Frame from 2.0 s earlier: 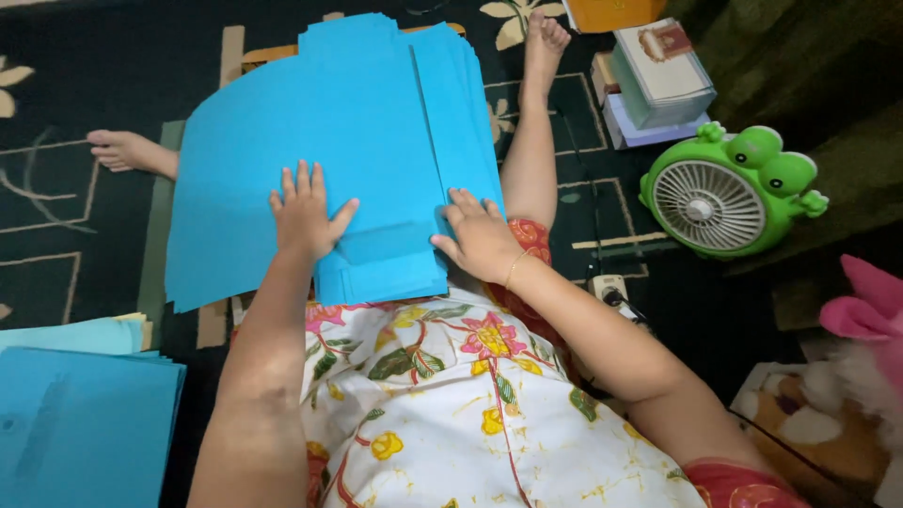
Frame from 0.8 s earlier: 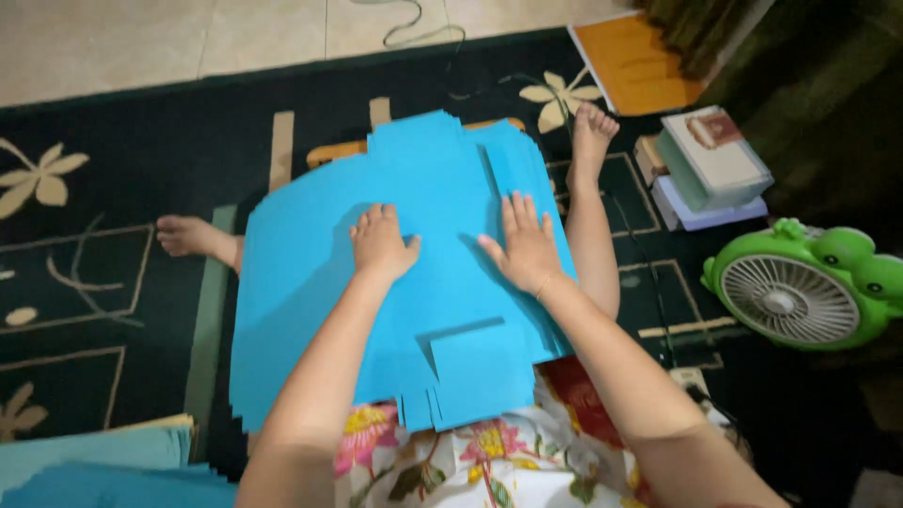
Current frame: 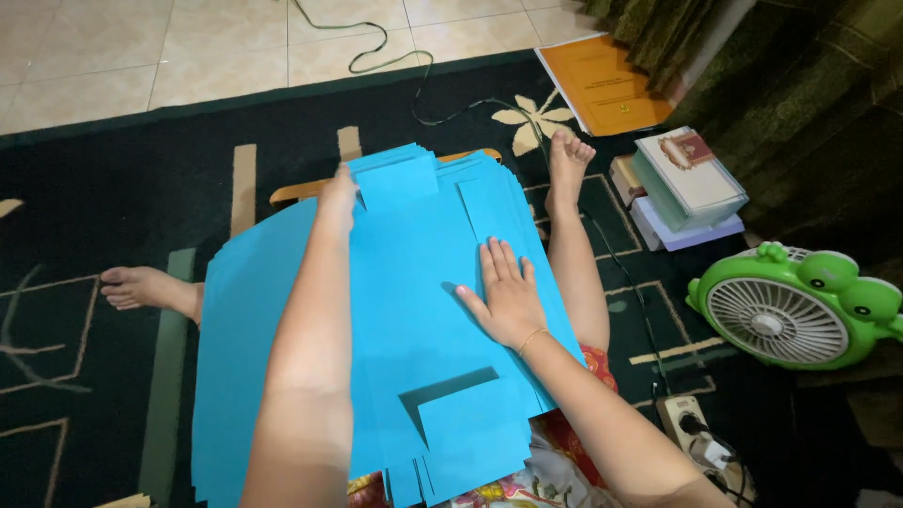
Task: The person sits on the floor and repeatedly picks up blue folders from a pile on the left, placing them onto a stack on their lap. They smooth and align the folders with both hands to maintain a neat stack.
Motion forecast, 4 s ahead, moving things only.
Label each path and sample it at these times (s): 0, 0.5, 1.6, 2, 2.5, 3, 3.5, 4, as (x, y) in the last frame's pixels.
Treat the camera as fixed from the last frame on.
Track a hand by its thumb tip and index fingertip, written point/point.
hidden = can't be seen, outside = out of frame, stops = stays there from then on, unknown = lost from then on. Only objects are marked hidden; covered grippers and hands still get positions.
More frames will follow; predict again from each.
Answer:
blue paper folder: (384, 317) (392, 322) (389, 313) (397, 315) (389, 316) (390, 321) (371, 353) (418, 316)
left hand: (346, 164)/(354, 184) (453, 218)/(438, 191) (392, 319)/(362, 289) (423, 196)/(394, 179) (369, 263)/(337, 240) outside outside/(175, 458) (441, 480)/(417, 414)
right hand: (455, 287)/(483, 249) (456, 284)/(482, 248) (457, 283)/(481, 250) (461, 283)/(482, 250) (457, 282)/(477, 252) (452, 305)/(477, 257) (452, 296)/(474, 262) (533, 267)/(508, 243)

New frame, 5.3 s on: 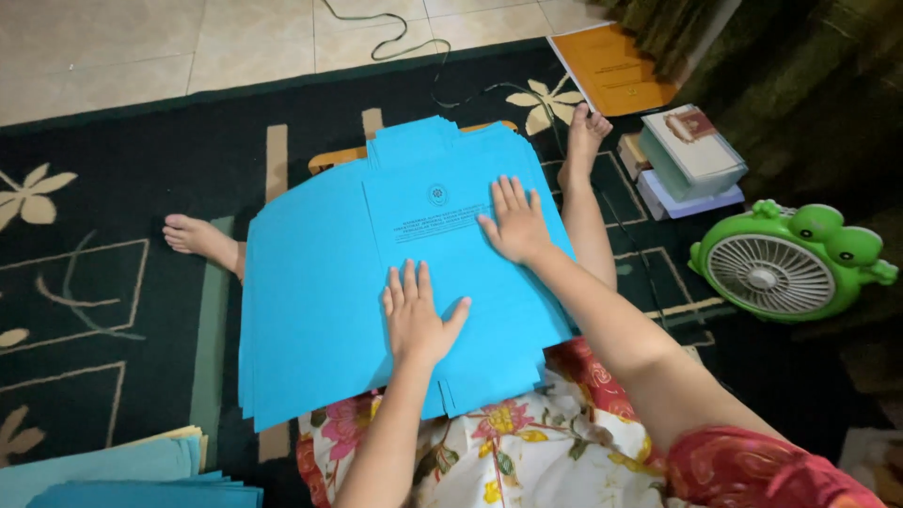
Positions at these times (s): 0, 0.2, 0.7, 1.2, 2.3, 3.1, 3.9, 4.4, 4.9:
left hand: (468, 302)/(422, 267) (464, 302)/(419, 266) (441, 302)/(422, 275) (440, 306)/(424, 278) (449, 270)/(423, 244) (418, 259)/(387, 235) (468, 215)/(449, 185) (426, 257)/(393, 233) (473, 266)/(476, 228)
right hand: (478, 217)/(494, 186) (501, 293)/(510, 254) (440, 263)/(434, 231) (468, 178)/(478, 153) (458, 291)/(462, 257) (461, 287)/(463, 255) (505, 274)/(503, 245) stops

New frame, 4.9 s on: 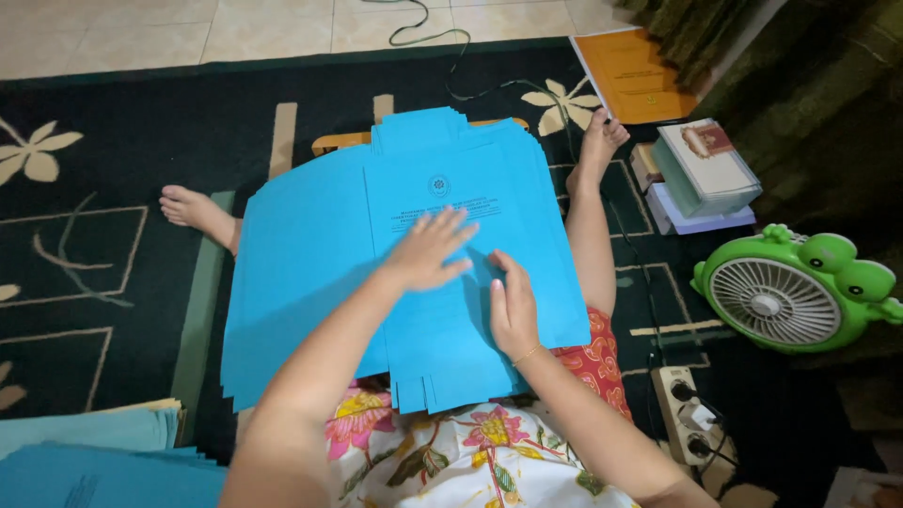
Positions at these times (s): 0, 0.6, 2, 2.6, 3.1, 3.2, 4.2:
blue paper folder: (459, 257) (457, 264) (62, 471) outside (74, 478) stops
blue paper folder: (313, 268) (313, 268) (313, 268) (313, 268) (313, 268) (313, 268) (401, 255)
left hand: (467, 267)/(475, 229) (441, 300)/(407, 270) outside outside (355, 405)/(314, 370) (415, 349)/(384, 310) (459, 323)/(426, 277)
right hand: (499, 281)/(495, 254) (479, 284)/(473, 268) (306, 382)/(298, 379) (228, 493)/(225, 468) (466, 355)/(466, 313) (478, 351)/(482, 310) (453, 157)/(481, 132)

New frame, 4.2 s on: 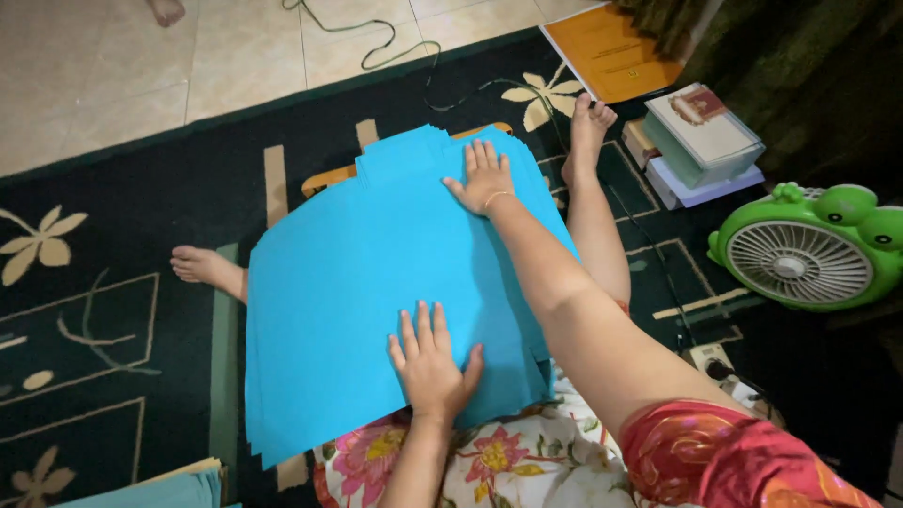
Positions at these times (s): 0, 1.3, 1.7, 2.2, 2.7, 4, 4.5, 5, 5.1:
blue paper folder: (409, 282) (398, 288) (396, 291) (401, 306) (410, 319) (409, 314) (409, 311) (409, 303) (408, 298)
left hand: (478, 345)/(437, 305) (479, 330)/(435, 295) (479, 329)/(434, 294) (449, 313)/(434, 289) (426, 314)/(429, 294) (427, 312)/(429, 294) (420, 311)/(427, 296) (421, 312)/(418, 295) (424, 313)/(419, 294)
right hand: (443, 177)/(467, 145) (444, 221)/(472, 187) (437, 198)/(460, 166) (540, 349)/(530, 305) (556, 406)/(536, 318) (544, 403)/(536, 317) (480, 322)/(501, 282) (456, 312)/(458, 270) (461, 288)/(460, 241)

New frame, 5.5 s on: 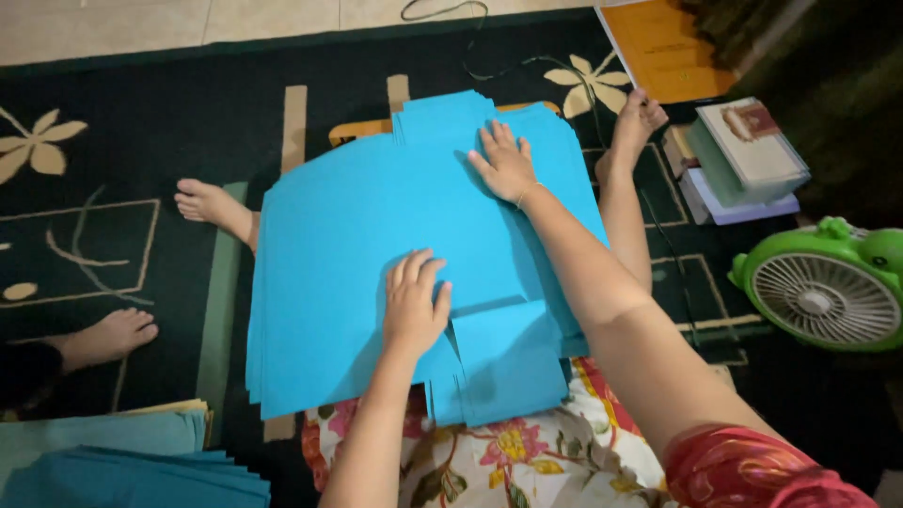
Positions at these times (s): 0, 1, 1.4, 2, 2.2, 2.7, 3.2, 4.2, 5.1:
left hand: (447, 285)/(443, 264) (444, 279)/(442, 259) (444, 270)/(403, 241) (418, 175)/(390, 153) (420, 183)/(391, 161) (434, 311)/(413, 274) (471, 154)/(443, 130) (316, 373)/(274, 391) (277, 374)/(258, 389)
right hand: (466, 152)/(480, 131) (401, 174)/(397, 144) (447, 209)/(457, 203) (516, 224)/(528, 195) (517, 223)/(528, 195) (516, 226)/(526, 197) (521, 224)/(531, 197) (506, 238)/(524, 204) (505, 248)/(524, 210)

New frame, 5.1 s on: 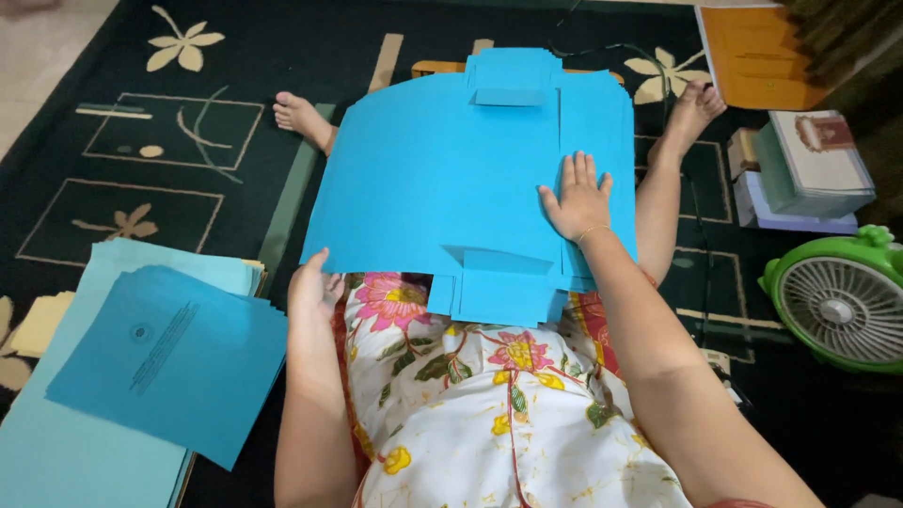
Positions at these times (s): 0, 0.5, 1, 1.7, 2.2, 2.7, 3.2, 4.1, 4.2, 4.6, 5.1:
blue paper folder: (473, 183) (479, 181) (479, 185) (485, 156) (521, 174) (517, 162) (525, 173) (518, 185) stops
left hand: (328, 244)/(310, 261) (378, 227)/(318, 248) (407, 226)/(341, 230) (478, 216)/(401, 135) (500, 256)/(474, 203) (470, 245)/(454, 192) (513, 233)/(500, 193) (517, 245)/(496, 196) (516, 245)/(494, 196) (500, 231)/(495, 197) (500, 236)/(495, 199)
right hand: (541, 184)/(567, 159) (544, 188)/(571, 163) (544, 187)/(571, 164) (543, 188)/(570, 163) (561, 200)/(565, 173) (543, 196)/(544, 160) (617, 164)/(613, 153) (541, 120)/(573, 102) (541, 146)/(573, 125) (518, 263)/(529, 223) (527, 117)/(543, 93)

